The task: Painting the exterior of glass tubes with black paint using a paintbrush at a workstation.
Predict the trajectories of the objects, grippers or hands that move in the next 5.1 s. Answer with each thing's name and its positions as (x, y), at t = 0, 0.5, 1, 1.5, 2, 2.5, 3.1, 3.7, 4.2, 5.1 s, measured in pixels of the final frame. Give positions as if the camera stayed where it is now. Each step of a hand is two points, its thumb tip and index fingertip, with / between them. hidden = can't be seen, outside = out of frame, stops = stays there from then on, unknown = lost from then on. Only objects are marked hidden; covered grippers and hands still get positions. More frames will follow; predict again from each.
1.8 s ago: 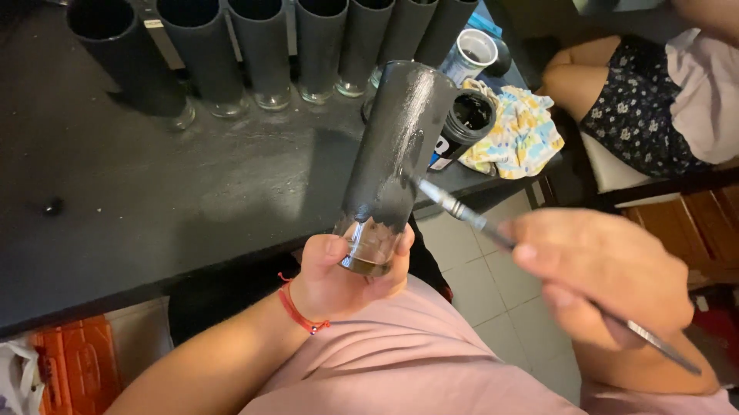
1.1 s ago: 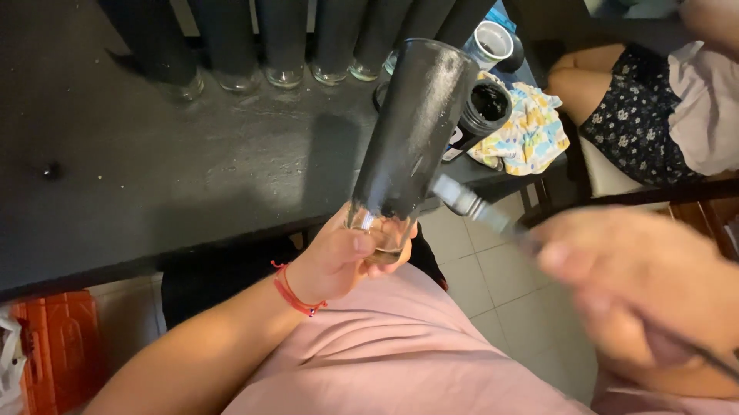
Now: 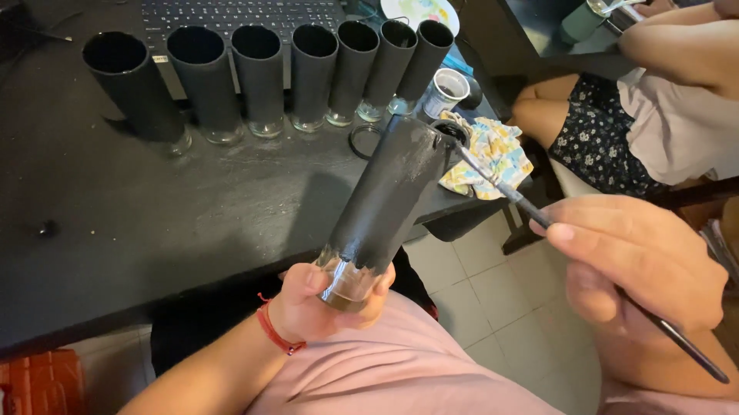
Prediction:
black-painted tall glass tube: (385, 210) (385, 219) (390, 218) (388, 223) (393, 226) (393, 221) (390, 220) (396, 226) (404, 223) (391, 198)
black-handled paintbrush: (583, 256) (611, 216) (595, 250) (627, 209) (616, 198) (600, 177) (602, 194) (599, 266) (584, 304) (542, 291)
left hand: (324, 284)/(384, 283) (323, 289)/(384, 276) (320, 290)/(386, 276) (309, 290)/(378, 286) (335, 300)/(388, 284) (349, 310)/(379, 293) (365, 308)/(356, 297) (367, 311)/(358, 299) (381, 314)/(358, 298) (354, 287)/(373, 286)
right hand: (582, 292)/(553, 243) (661, 239)/(615, 199) (683, 276)/(620, 225) (710, 249)/(644, 213) (709, 248)/(647, 207) (689, 227)/(630, 194) (672, 236)/(651, 217) (637, 284)/(597, 238) (598, 340)/(585, 288) (580, 317)/(559, 286)

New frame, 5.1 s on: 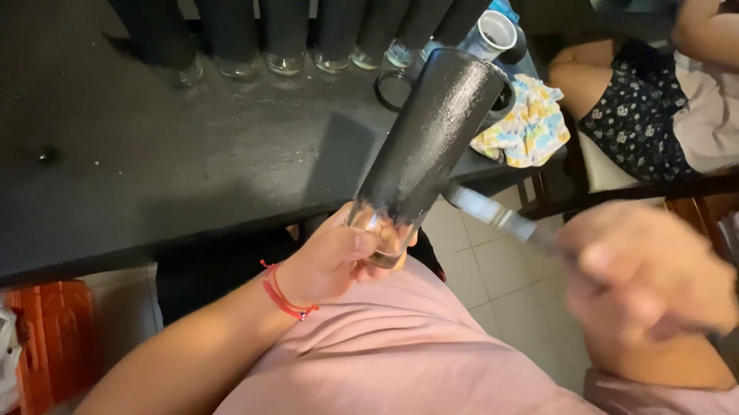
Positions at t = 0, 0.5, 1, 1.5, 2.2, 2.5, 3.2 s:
black-painted tall glass tube: (430, 153) (432, 157) (420, 141) (424, 138) (359, 137) (307, 121) (323, 130)
black-handled paintbrush: (589, 273) (588, 251) (552, 284) (560, 252) (640, 87) (559, 78) (575, 68)
left hand: (380, 248)/(396, 249) (379, 244)/(403, 255) (395, 246)/(361, 237) (411, 241)/(373, 227) (372, 225)/(343, 175) (341, 212)/(322, 168) (342, 224)/(336, 196)
right hand: (634, 307)/(608, 270) (605, 268)/(612, 285) (604, 302)/(605, 279) (572, 284)/(551, 260) (627, 73)/(608, 84) (540, 81)/(546, 88) (586, 60)/(587, 68)

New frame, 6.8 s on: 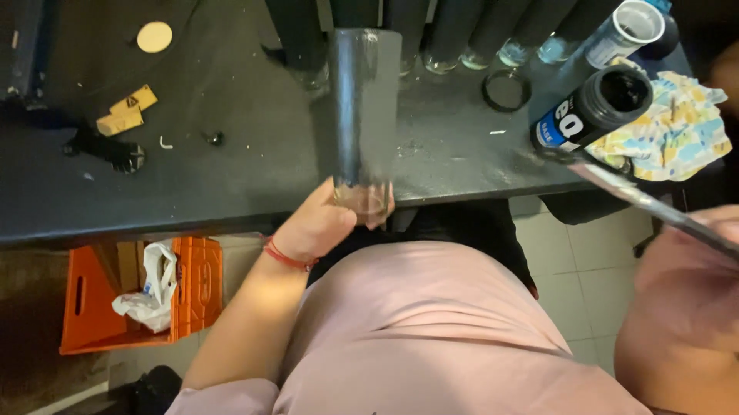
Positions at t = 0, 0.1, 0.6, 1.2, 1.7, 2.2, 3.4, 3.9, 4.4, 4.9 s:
black-painted tall glass tube: (366, 124) (389, 130) (434, 145) (430, 147) (426, 138) (425, 139) (432, 137) (431, 134) (429, 147) (427, 146)
black-handled paintbrush: (676, 220) (642, 200) (654, 164) (605, 222) (602, 271) (624, 275) (596, 276) (580, 298) (617, 257) (576, 330)
left hand: (357, 219)/(387, 195) (357, 228)/(399, 219) (384, 243)/(420, 241) (390, 247)/(415, 234) (386, 247)/(394, 233) (378, 248)/(378, 234) (396, 239)/(368, 226) (400, 233)/(373, 224) (381, 246)/(379, 246) (370, 240)/(371, 245)
right hand: outside/(711, 255) outside/(696, 211) (707, 207)/(719, 166) (608, 250)/(629, 233) (606, 295)/(603, 263) (625, 290)/(619, 271) (597, 292)/(589, 266) (587, 310)/(572, 279) (613, 285)/(620, 257) (578, 352)/(567, 334)

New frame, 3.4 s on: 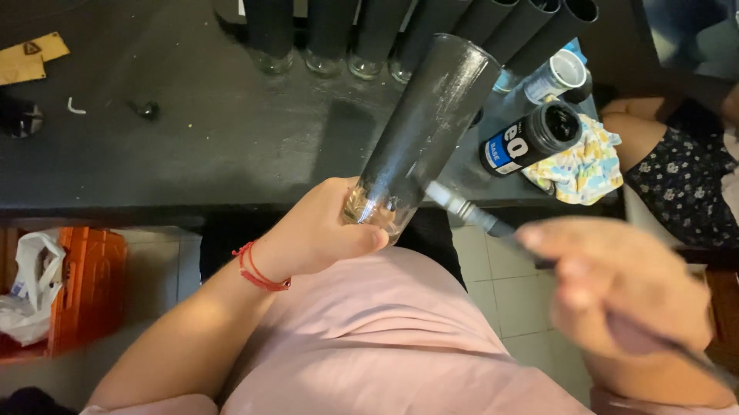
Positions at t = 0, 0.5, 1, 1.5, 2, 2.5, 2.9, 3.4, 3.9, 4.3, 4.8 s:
black-painted tall glass tube: (421, 136) (418, 132) (430, 143) (428, 142) (432, 154) (433, 163) (429, 181) (431, 182) (444, 185) (441, 183) (426, 197)
black-handled paintbrush: (572, 277) (552, 297) (588, 259) (550, 326) (619, 244) (670, 229) (646, 280) (677, 243) (632, 304) (648, 247) (672, 277)
left hand: (375, 237)/(347, 222) (377, 231)/(350, 220) (381, 241)/(361, 243) (370, 235)/(353, 241) (359, 242)/(394, 251) (355, 245)/(417, 239) (349, 250)/(390, 260) (358, 255)/(401, 260) (387, 260)/(380, 262) (388, 259)/(379, 258) (341, 255)/(404, 257)
right hand: (569, 291)/(568, 267) (554, 308)/(550, 279) (582, 285)/(592, 260) (549, 347)/(544, 331) (649, 255)/(649, 248) (723, 232)/(695, 232) (677, 275)/(656, 266) (714, 237)/(693, 244) (628, 315)/(629, 296) (673, 266)/(713, 300) outside/(685, 281)

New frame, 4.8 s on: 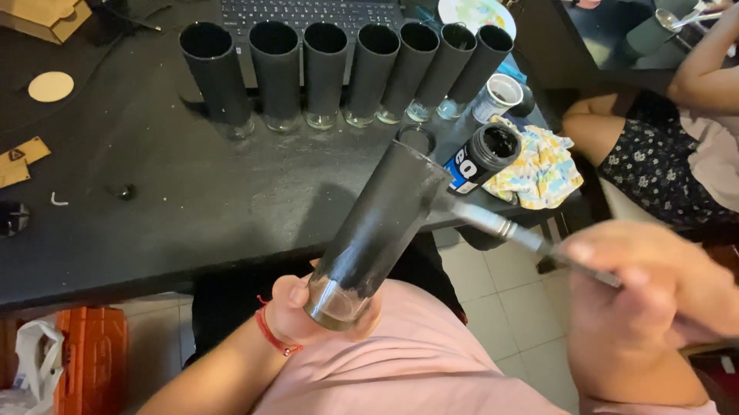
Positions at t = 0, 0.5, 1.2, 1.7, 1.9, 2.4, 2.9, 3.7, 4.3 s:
black-painted tall glass tube: (376, 233) (368, 227) (375, 221) (350, 169) (329, 156) (321, 155) (325, 157) (407, 168) (376, 171)
black-handled paintbrush: (595, 273) (601, 247) (561, 259) (665, 145) (614, 133) (546, 124) (549, 121) (578, 220) (563, 243)
left hand: (304, 301)/(366, 292) (300, 289)/(357, 310) (304, 288)/(370, 293) (360, 245)/(354, 235) (352, 235)/(353, 195) (358, 228)/(357, 219) (358, 227)/(357, 215) (389, 232)/(389, 265) (315, 244)/(371, 272)
right hand: (647, 276)/(607, 275) (643, 243)/(588, 234) (589, 260)/(590, 266) (659, 134)/(664, 143) (594, 121)/(603, 137) (520, 127)/(530, 126) (522, 124)/(534, 129) (620, 230)/(622, 211) (610, 271)/(621, 258)

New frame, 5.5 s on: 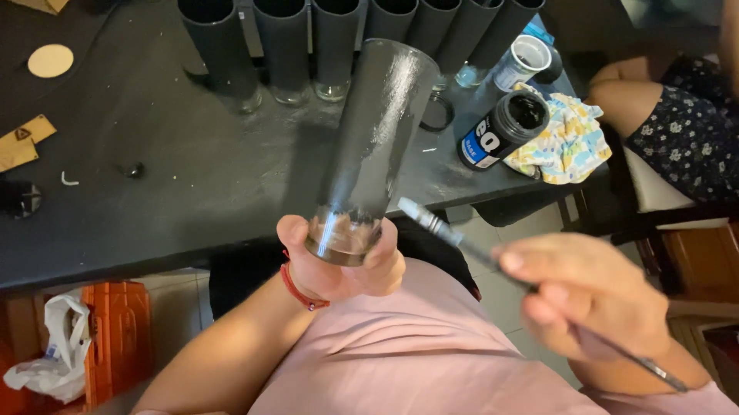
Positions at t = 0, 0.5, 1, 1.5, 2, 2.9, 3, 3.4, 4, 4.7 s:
black-painted tall glass tube: (372, 150) (377, 147) (378, 151) (391, 157) (397, 154) (391, 158) (383, 158) (382, 166) (376, 181) (381, 180)
black-handled paintbrush: (537, 290) (545, 304) (547, 301) (547, 309) (583, 280) (556, 311) (581, 259) (600, 213) (616, 234) (649, 202)
left hand: (302, 236)/(369, 264) (305, 232)/(369, 262) (307, 241)/(374, 266) (326, 249)/(396, 258) (337, 253)/(391, 260) (321, 246)/(394, 257) (311, 247)/(369, 273) (301, 247)/(366, 276) (295, 246)/(359, 283) (311, 252)/(370, 279)
right hand: (533, 301)/(541, 281) (535, 313)/(534, 301) (548, 322)/(520, 272) (546, 328)/(512, 278) (582, 278)/(547, 247) (560, 326)/(523, 280) (616, 311)/(588, 278) (619, 239)/(647, 232) (623, 264)/(620, 244) (698, 200)/(718, 210)

